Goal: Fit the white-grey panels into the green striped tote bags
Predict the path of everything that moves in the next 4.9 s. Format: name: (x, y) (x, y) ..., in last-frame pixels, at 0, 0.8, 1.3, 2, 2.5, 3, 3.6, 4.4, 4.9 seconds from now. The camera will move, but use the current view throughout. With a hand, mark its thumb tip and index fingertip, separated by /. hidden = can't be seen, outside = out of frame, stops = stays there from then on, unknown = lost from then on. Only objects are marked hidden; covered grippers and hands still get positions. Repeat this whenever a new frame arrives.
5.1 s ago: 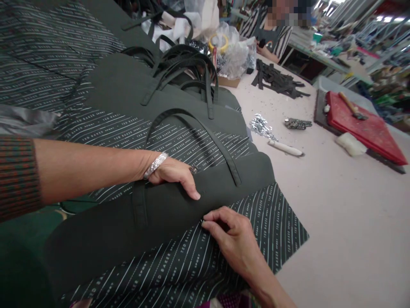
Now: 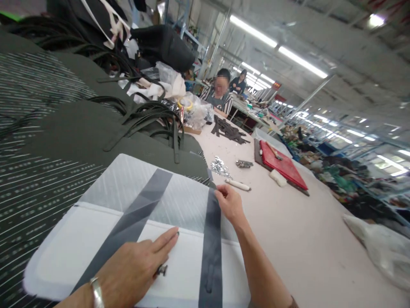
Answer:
green striped bag panel with white-grey backing: (154, 229) (156, 228) (158, 232) (157, 230) (158, 231) (158, 230) (152, 230) (158, 228) (217, 264)
white-handled hand tool: (238, 185) (239, 218) (204, 237) (196, 238) (198, 241) (184, 235) (143, 214) (200, 281) hidden
handful of dark metal fittings: (161, 270) (167, 261) (168, 266) (169, 269) (167, 269) (169, 269) (169, 266) (165, 264) (172, 257)
left hand: (142, 268)/(179, 240) (153, 264)/(179, 240) (159, 261)/(180, 240) (157, 266)/(178, 243) (154, 267)/(178, 242) (159, 264)/(178, 242) (159, 261)/(166, 257) (151, 262)/(162, 257) (179, 253)/(181, 264)
right hand: (218, 192)/(216, 189) (259, 212)/(258, 214) (232, 218)/(223, 228) (223, 214)/(214, 224) (224, 218)/(213, 227) (179, 218)/(170, 230) (133, 204)/(134, 222) (186, 277)/(187, 283) unknown

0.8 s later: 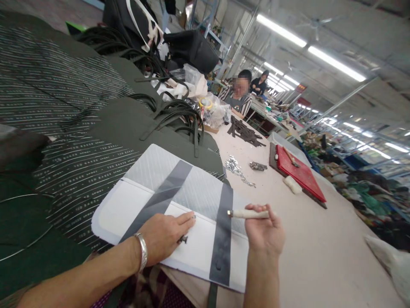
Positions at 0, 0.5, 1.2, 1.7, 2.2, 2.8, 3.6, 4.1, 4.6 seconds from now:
green striped bag panel with white-grey backing: (176, 210) (177, 213) (176, 212) (177, 212) (177, 212) (172, 211) (179, 210) (229, 245) outside
white-handled hand tool: (250, 214) (217, 224) (212, 221) (214, 223) (205, 215) (173, 193) (214, 254) hidden hidden
handful of dark metal fittings: (183, 239) (184, 242) (185, 245) (183, 245) (185, 245) (185, 243) (182, 240) (191, 233) hidden
left hand: (172, 238)/(194, 224) (177, 237)/(194, 224) (175, 241)/(193, 226) (173, 241)/(193, 226) (177, 239)/(192, 225) (177, 237)/(182, 235) (172, 236)/(180, 234) (197, 231)/(197, 241) unknown
right hand: (270, 210)/(269, 213) (243, 212)/(234, 220) (237, 205)/(227, 213) (238, 209)/(227, 214) (199, 201)/(191, 211) (163, 185)/(163, 200) (202, 250)/(202, 256) unknown

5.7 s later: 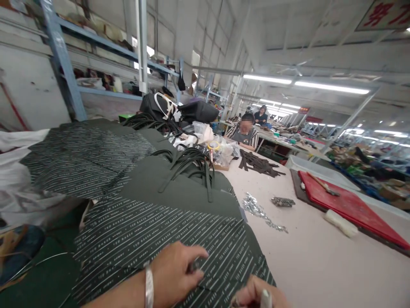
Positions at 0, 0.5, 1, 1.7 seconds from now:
green striped bag panel with white-grey backing: (170, 218) (172, 216) (178, 248) outside
handful of dark metal fittings: (193, 266) (183, 181) (196, 196) (219, 268)
left hand: (198, 267)/(205, 257) (184, 190)/(183, 184) (198, 206)/(194, 203) (221, 303)/(214, 287)

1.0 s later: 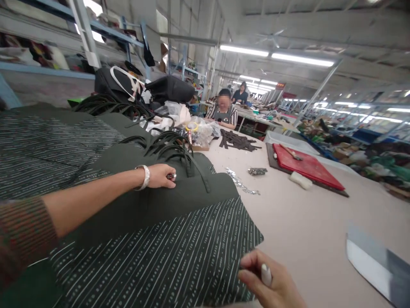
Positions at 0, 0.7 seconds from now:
green striped bag panel with white-grey backing: (160, 227) outside
handful of dark metal fittings: (172, 177) (198, 234)
left hand: (174, 186)/(170, 184) (199, 260)/(195, 249)

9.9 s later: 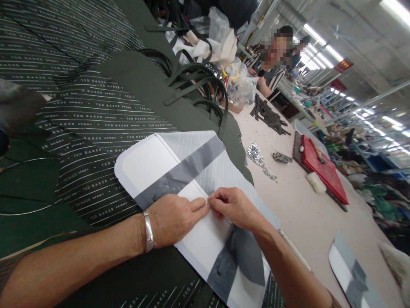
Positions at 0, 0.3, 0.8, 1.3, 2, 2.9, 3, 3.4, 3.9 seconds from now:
green striped bag panel with white-grey backing: (195, 201) (196, 202) (196, 202) (198, 202) (203, 211) (190, 208) stops
white-handled hand tool: (294, 249) (294, 249) (294, 249) (294, 249) (294, 238) (241, 218) stops
small silver backing plate: (208, 200) (206, 199) (211, 199) (208, 204) (217, 216) stops
left hand: (196, 217)/(207, 211) (196, 217)/(208, 210) (194, 215)/(207, 210) (193, 210)/(206, 207) (199, 227)/(214, 220) (201, 232)/(215, 224) (201, 233)/(215, 224) (202, 232)/(216, 223) (205, 233)/(216, 223)

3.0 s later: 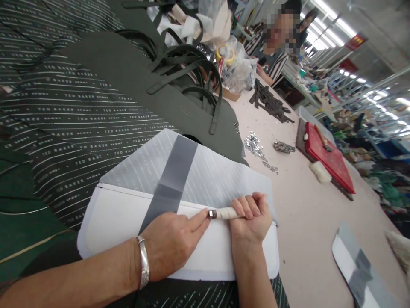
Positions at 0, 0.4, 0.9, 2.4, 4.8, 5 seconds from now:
green striped bag panel with white-grey backing: (179, 205) (178, 203) (179, 204) (172, 211) outside outside
white-handled hand tool: (234, 213) (236, 213) (234, 213) (211, 202) outside outside
left hand: (192, 232)/(208, 221) (192, 231)/(209, 221) (196, 232)/(209, 220) (195, 232)/(202, 227) unknown
right hand: (266, 191)/(259, 199) (267, 193)/(262, 200) (264, 192)/(260, 198) (194, 184)/(187, 202) outside outside

